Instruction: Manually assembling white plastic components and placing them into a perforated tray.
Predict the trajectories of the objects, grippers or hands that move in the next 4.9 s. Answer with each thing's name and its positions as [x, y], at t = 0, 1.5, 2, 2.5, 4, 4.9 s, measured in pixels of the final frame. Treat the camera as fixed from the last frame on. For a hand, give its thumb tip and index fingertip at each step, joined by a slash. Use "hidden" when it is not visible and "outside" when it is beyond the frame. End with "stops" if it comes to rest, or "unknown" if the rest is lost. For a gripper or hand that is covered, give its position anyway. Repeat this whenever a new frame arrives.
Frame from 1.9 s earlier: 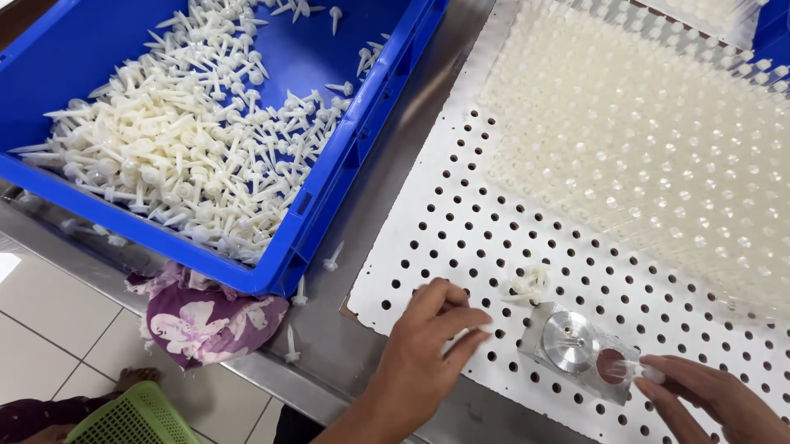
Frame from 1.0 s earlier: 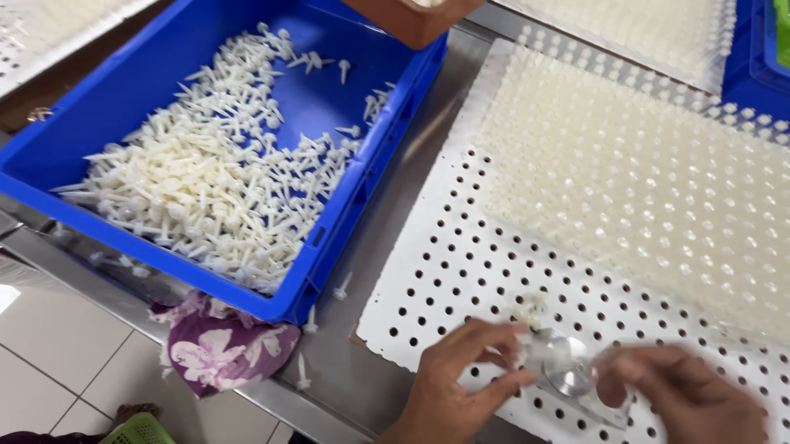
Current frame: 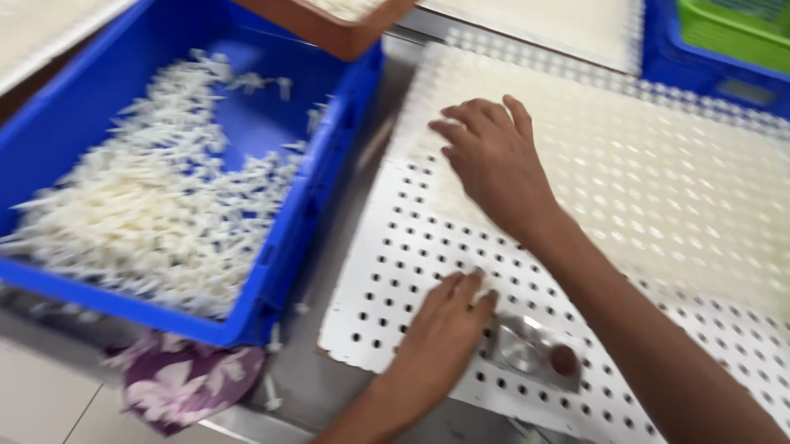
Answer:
clear plastic tube: hidden [582, 363] [558, 378] [541, 366] hidden hidden
clear plastic tube: hidden hidden hidden hidden [674, 303] [603, 368]
white plastic applicator plug: hidden hidden [423, 314] [423, 314] hidden [446, 338]
left hand: [470, 324]/[488, 291] [419, 340]/[432, 317] [478, 375]/[490, 364] [481, 380]/[481, 356] [423, 333]/[426, 307] [454, 347]/[454, 333]
right hand: [448, 161]/[440, 135] [594, 379]/[594, 350] [584, 388]/[576, 366] [569, 356]/[565, 367] [673, 313]/[689, 304] [608, 383]/[606, 369]

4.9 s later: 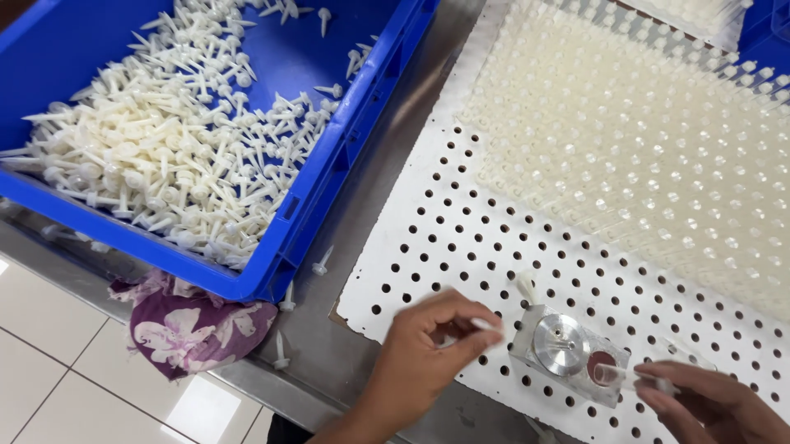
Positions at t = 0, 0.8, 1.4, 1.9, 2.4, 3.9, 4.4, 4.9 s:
clear plastic tube: [633, 380] [575, 366] [471, 130] hidden hidden hidden hidden hidden
white plastic applicator plug: [484, 327] [534, 366] [468, 120] hidden hidden hidden hidden hidden
clear plastic tube: [685, 355] [685, 355] [685, 355] [685, 355] [707, 356] [578, 402] [593, 356] [499, 126]
white plastic applicator plug: [280, 354] [280, 354] [335, 332] [377, 316] [483, 306] [550, 400] [544, 362] [530, 283]
white plastic applicator plug: [321, 264] [321, 264] [321, 264] [321, 264] [321, 264] [321, 264] [321, 264] [377, 282]
left hand: [489, 337]/[491, 323] [503, 386]/[502, 362] [298, 380]/[309, 362] [381, 335]/[382, 301] [464, 311]/[469, 295] [524, 398]/[532, 388] [425, 350]/[438, 309] [328, 317]/[335, 304]
right hand: [636, 396]/[635, 381] [623, 362]/[614, 353] [480, 134]/[478, 120] [724, 328]/[739, 308] [713, 370]/[725, 355] [602, 413]/[599, 397] [615, 363]/[607, 353] [503, 132]/[504, 128]

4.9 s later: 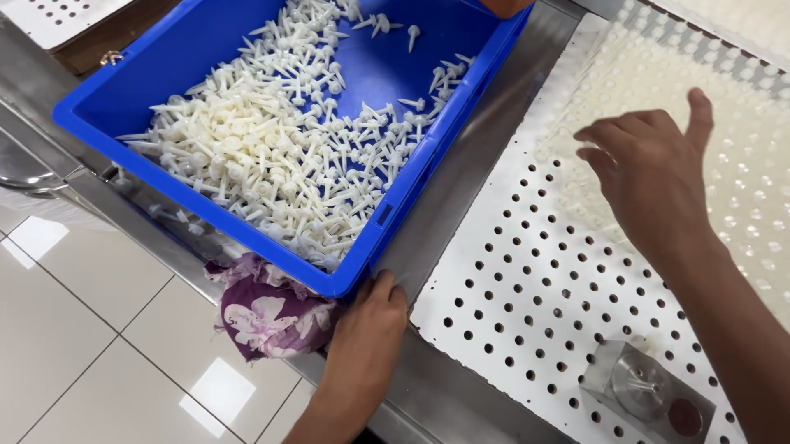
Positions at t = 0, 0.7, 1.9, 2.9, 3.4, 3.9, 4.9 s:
white plastic applicator plug: [592, 305] [580, 140] hidden hidden hidden hidden hidden
clear plastic tube: hidden hidden [745, 434] outside [612, 427] [571, 174] hidden
white plastic applicator plug: [444, 293] [534, 332] [531, 328] [610, 419] [592, 423] [569, 166] hidden
white plastic applicator plug: [359, 303] [359, 303] [359, 303] [359, 303] [359, 303] [359, 303] [333, 278]
left hand: [384, 319]/[392, 307] [498, 362]/[525, 330] [524, 335]/[529, 319] [579, 411]/[592, 405] [589, 438]/[591, 426] [364, 343]/[361, 321] [338, 304]/[325, 287]
right hand: [583, 155]/[585, 151] [590, 154]/[590, 142] outside/[776, 432] outside/[680, 438] [648, 426]/[632, 423] [578, 187]/[579, 172] unknown

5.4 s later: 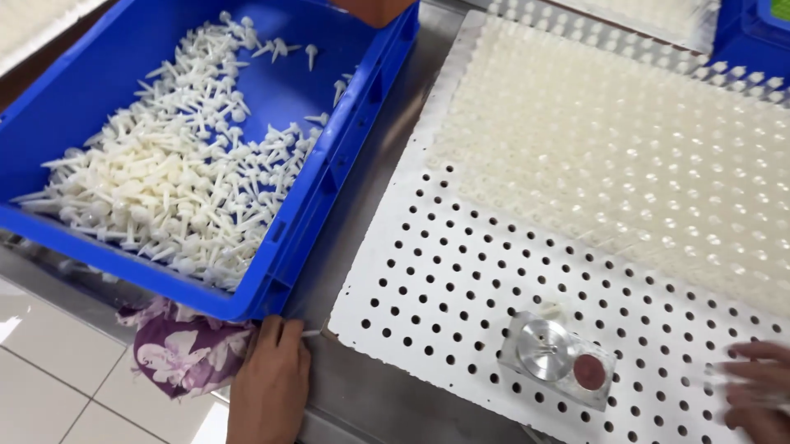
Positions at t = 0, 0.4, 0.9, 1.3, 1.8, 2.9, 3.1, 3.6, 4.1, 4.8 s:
clear plastic tube: [713, 375] [625, 388] [614, 387] [606, 415] [551, 416] hidden hidden hidden hidden hidden
white plastic applicator plug: [309, 333] [417, 359] [425, 356] [500, 406] [517, 417] hidden hidden hidden hidden hidden
left hand: [304, 342]/[298, 330] [414, 368]/[411, 351] [429, 369]/[428, 351] [483, 403]/[493, 395] [494, 428]/[498, 421] [197, 246]/[196, 223] unknown
right hand: [716, 385]/[722, 371] [642, 402]/[646, 381] [625, 401]/[633, 377] [617, 417]/[615, 403] [585, 406]/[577, 409] [492, 208]/[490, 161] [707, 280]/[735, 234] outside unknown

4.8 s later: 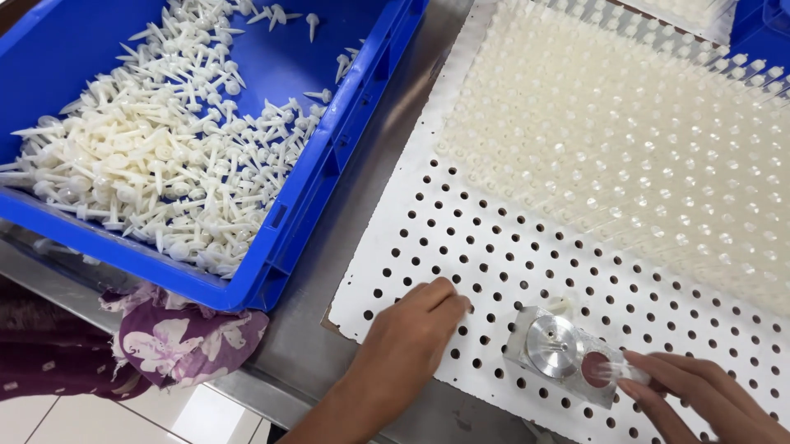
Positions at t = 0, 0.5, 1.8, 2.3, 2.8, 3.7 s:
clear plastic tube: [622, 371] [573, 391] hidden hidden hidden hidden
clear plastic tube: hidden hidden hidden outside outside [614, 378]
white plastic applicator plug: [558, 305] [558, 305] hidden [556, 270] [460, 330] [490, 364]
left hand: [453, 331]/[463, 317] [518, 383]/[529, 379] [547, 283]/[553, 252] [542, 276]/[545, 264] [458, 337]/[459, 328] [478, 359]/[481, 353]
right hand: [632, 390]/[634, 362] [602, 403]/[600, 381] [675, 239]/[680, 198] outside unknown

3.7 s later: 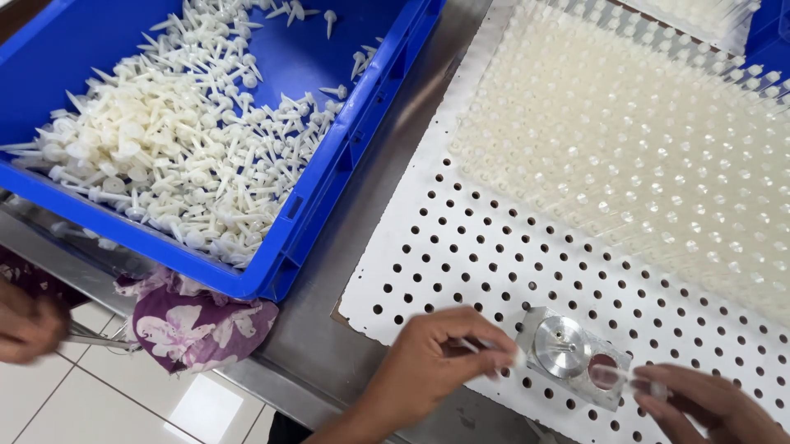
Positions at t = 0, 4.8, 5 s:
left hand: [497, 353]/[499, 347] [186, 109]/[145, 61] [225, 165]/[212, 99]

